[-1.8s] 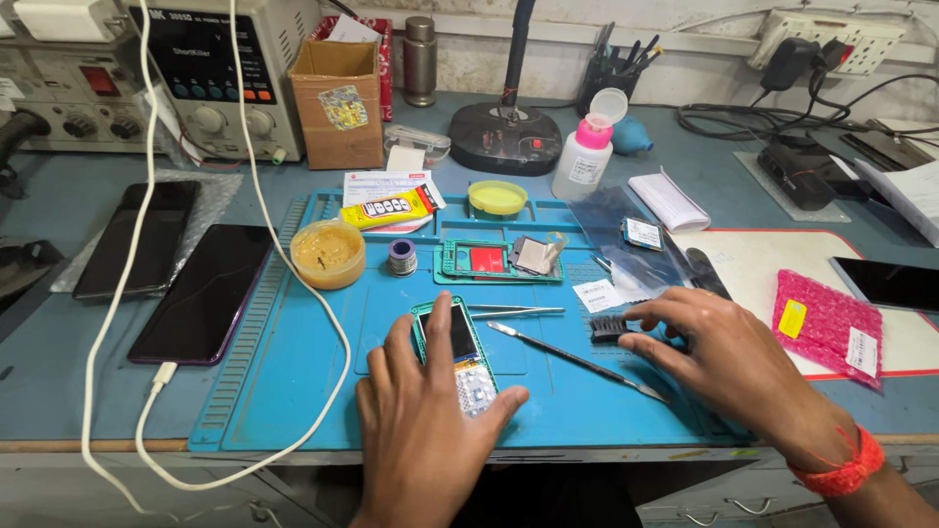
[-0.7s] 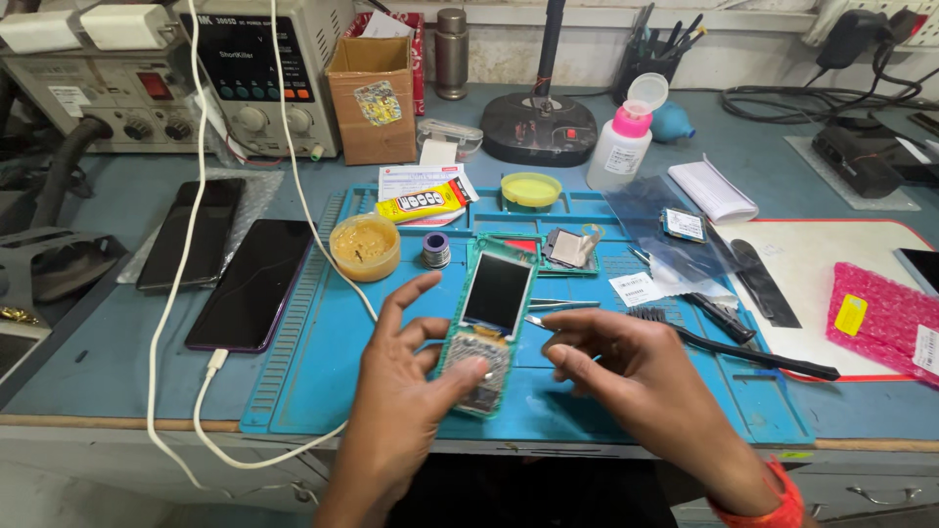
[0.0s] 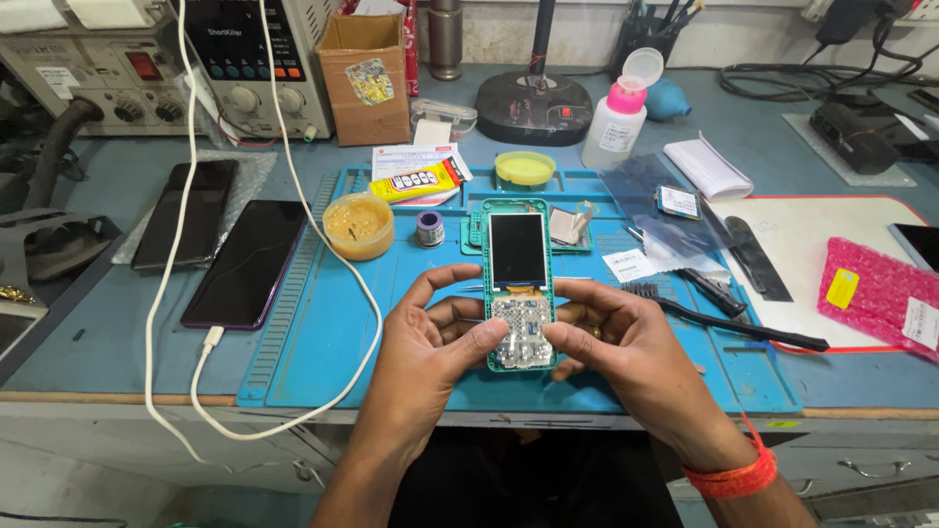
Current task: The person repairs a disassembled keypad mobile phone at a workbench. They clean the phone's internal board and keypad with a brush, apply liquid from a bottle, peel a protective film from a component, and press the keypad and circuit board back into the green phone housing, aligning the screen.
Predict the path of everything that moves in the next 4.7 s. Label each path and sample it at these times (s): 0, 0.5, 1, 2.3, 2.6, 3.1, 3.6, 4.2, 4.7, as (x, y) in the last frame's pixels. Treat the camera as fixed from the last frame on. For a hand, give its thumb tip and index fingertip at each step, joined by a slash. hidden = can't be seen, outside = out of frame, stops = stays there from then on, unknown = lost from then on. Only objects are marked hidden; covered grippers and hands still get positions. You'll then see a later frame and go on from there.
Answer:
green phone housing: (518, 287) (514, 286) (533, 268) (515, 270) (512, 274) (510, 282) (496, 290) (491, 291) (486, 292)
phone circuit board with screen: (519, 290) (516, 289) (535, 273) (522, 277) (520, 281) (523, 287) (507, 291) stops
left hand: (502, 328)/(481, 275) (502, 329)/(479, 271) (508, 341)/(494, 299) (502, 341)/(479, 291) (514, 350)/(492, 293) (519, 357)/(515, 345) (554, 378)/(521, 347) (535, 361)/(514, 332) (545, 340)/(508, 339)
right hand: (556, 329)/(542, 287) (549, 341)/(538, 288) (559, 328)/(561, 261) (535, 355)/(534, 272) (525, 345)/(530, 278) (523, 332)/(535, 285) (523, 323)/(528, 292) (523, 309)/(519, 310) (517, 311)/(521, 318)

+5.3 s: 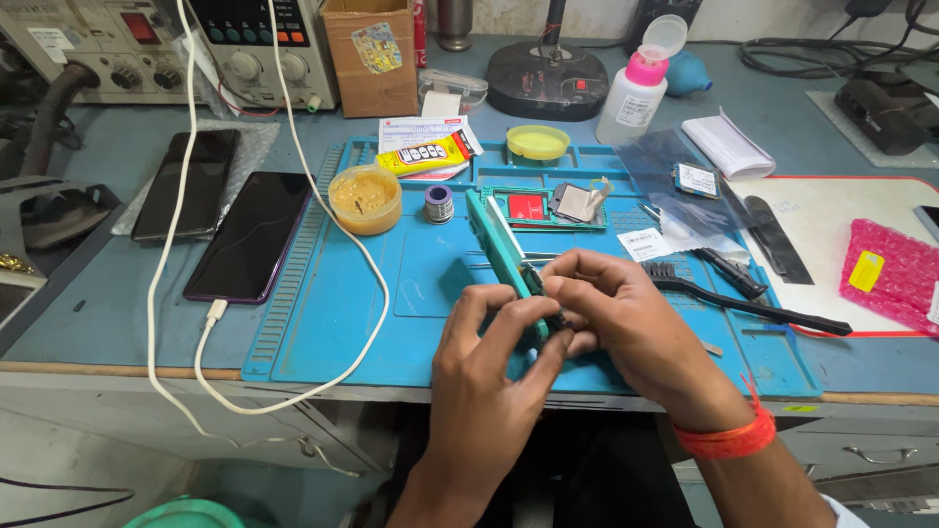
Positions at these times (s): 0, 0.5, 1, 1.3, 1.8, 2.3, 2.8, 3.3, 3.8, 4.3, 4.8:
phone circuit board with screen: (528, 270) (552, 285) (564, 279) (565, 279) (564, 279) (535, 262) (513, 278) stops
left hand: (567, 337)/(550, 298) (581, 348)/(572, 292) (576, 334)/(575, 291) (573, 332)/(576, 292) (579, 347)/(573, 298) (525, 325)/(487, 261) (497, 311)/(489, 276) (499, 313)/(496, 269) (504, 321)/(494, 273) (510, 328)/(494, 275) (515, 335)/(491, 273)
right hand: (554, 284)/(545, 288) (585, 289)/(563, 292) (593, 287)/(566, 298) (593, 287)/(566, 294) (594, 290)/(568, 294) (533, 310)/(535, 285) (562, 356)/(528, 299) (563, 361)/(542, 305) (562, 356)/(542, 302) (571, 355)/(551, 307) (578, 351)/(558, 305)

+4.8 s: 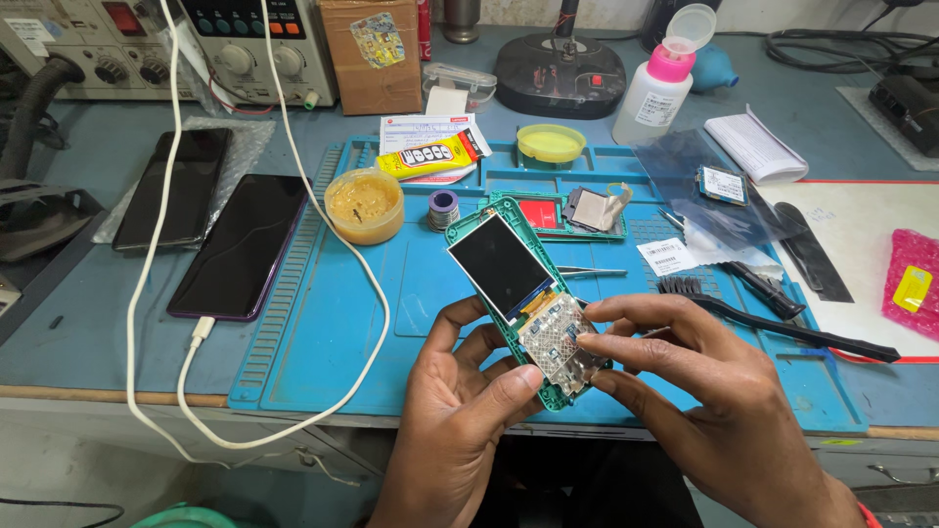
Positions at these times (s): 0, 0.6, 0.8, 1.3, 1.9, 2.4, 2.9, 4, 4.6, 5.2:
green phone housing: (518, 302) (515, 303) (516, 306) (515, 308) (496, 308) (482, 315) (491, 321) (508, 327) (540, 329) (542, 322)
phone circuit board with screen: (533, 307) (527, 308) (527, 309) (524, 311) (508, 312) (514, 310) (515, 313) (542, 317) (557, 331) (555, 325)
left hand: (533, 376)/(503, 297) (532, 370)/(504, 298) (532, 367)/(505, 297) (539, 370)/(495, 300) (539, 365)/(477, 289) (539, 362)/(474, 288) (540, 364)/(478, 296) (547, 374)/(498, 289) (546, 371)/(544, 310) (542, 370)/(541, 315)
right hand: (603, 391)/(582, 341) (598, 392)/(577, 348) (599, 394)/(578, 350) (606, 392)/(605, 353) (586, 387)/(596, 385) (588, 401)/(579, 405) (602, 407)/(598, 381) (624, 389)/(602, 337) (610, 371)/(606, 345) (602, 374)/(599, 339)

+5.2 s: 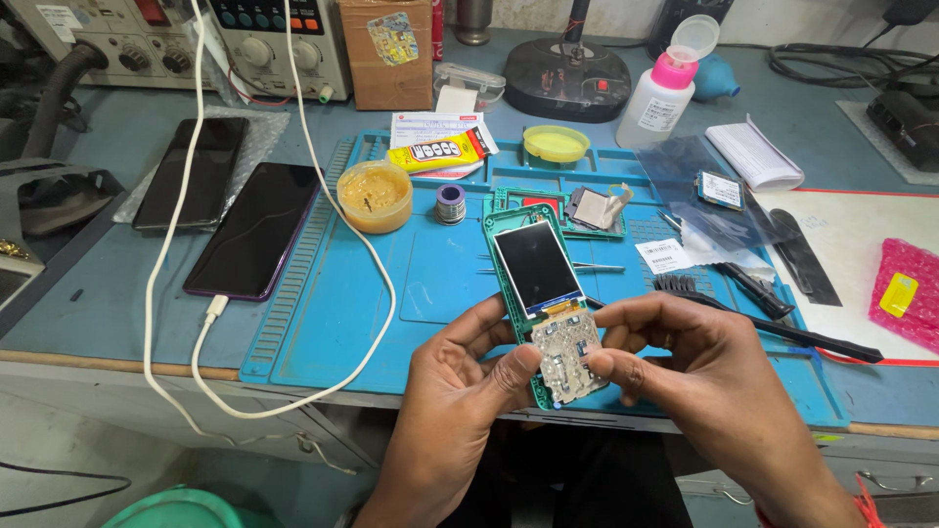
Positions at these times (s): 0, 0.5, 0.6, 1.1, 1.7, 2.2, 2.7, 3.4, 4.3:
green phone housing: (541, 305) (543, 305) (546, 305) (568, 285) (579, 278) (587, 276) (580, 283) (574, 283) (566, 291)
phone circuit board with screen: (553, 309) (556, 313) (559, 311) (575, 295) (584, 288) (591, 286) (584, 293) (582, 296) (576, 306)
left hand: (540, 347)/(540, 300) (533, 351)/(532, 299) (529, 353)/(531, 304) (550, 389)/(535, 366) (550, 381)/(536, 369) (545, 370)/(538, 350) (537, 370)/(532, 351) (548, 387)/(529, 318) (542, 398)/(546, 357)

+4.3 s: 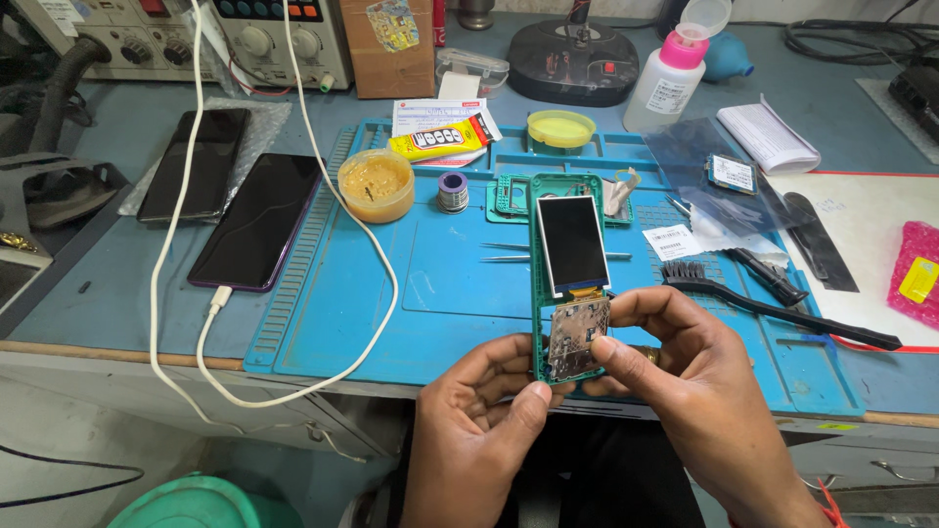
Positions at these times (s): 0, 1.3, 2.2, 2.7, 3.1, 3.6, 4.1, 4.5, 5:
green phone housing: (569, 279) (576, 285) (558, 333) (578, 340) stops
phone circuit board with screen: (580, 293) (591, 308) (605, 321) (599, 330) (597, 329) (597, 329) (598, 326) (594, 329) (588, 331)
left hand: (544, 387)/(549, 346) (545, 393)/(551, 344) (539, 414)/(554, 380) (568, 417)/(562, 376) (572, 390)/(581, 380) (552, 370)/(568, 366) (559, 381)/(567, 370) (561, 378)/(567, 376) (559, 375)/(564, 388)
right hand: (600, 347)/(597, 319) (629, 329)/(616, 329) (639, 306)/(606, 307) (638, 322)/(631, 330) (633, 320)/(629, 328) (628, 328)/(622, 332) (634, 324)/(628, 328) (628, 333)/(625, 330) (624, 340)/(622, 336)

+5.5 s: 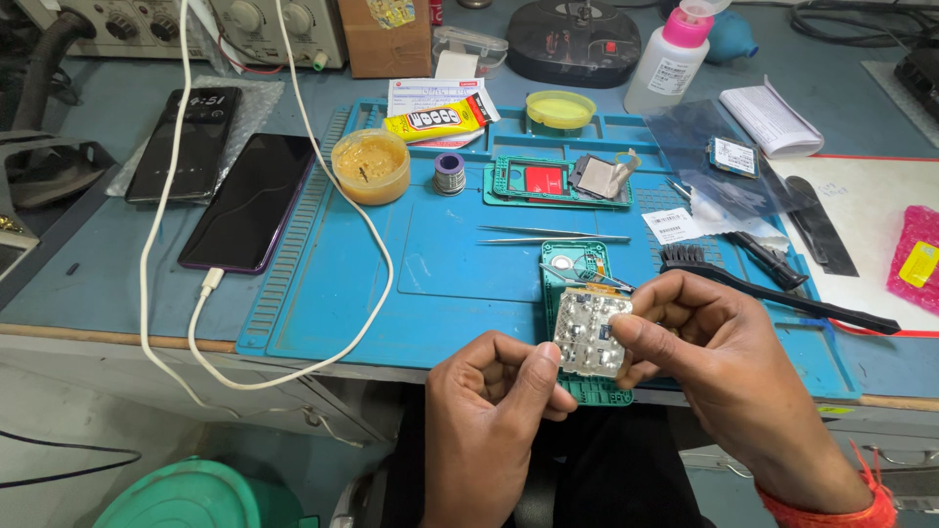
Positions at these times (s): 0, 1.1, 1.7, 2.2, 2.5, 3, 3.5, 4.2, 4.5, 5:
green phone housing: (582, 323) (582, 323) (581, 324) (582, 325) (584, 325) (586, 320) (578, 345) (578, 346) (578, 343) (600, 346)
phone circuit board with screen: (591, 314) (597, 329) (597, 332) (598, 332) (599, 333) (600, 329) (592, 351) (585, 343) (580, 346) (605, 352)
left hand: (552, 346)/(553, 378) (544, 376)/(526, 363) (567, 408)/(553, 363) (566, 406)/(553, 362) (567, 410)/(552, 363) (572, 403)/(544, 348) (572, 432)/(546, 369) (576, 432)/(559, 369) (578, 433)/(548, 359) (588, 451)/(557, 373)
right hand: (627, 325)/(625, 321) (637, 335)/(635, 331) (637, 356)/(638, 348) (634, 358)/(636, 349) (629, 360)/(639, 357) (633, 354)/(638, 352) (626, 365)/(632, 365) (609, 318)/(614, 348) (647, 363)/(650, 358) (625, 425)/(620, 377)

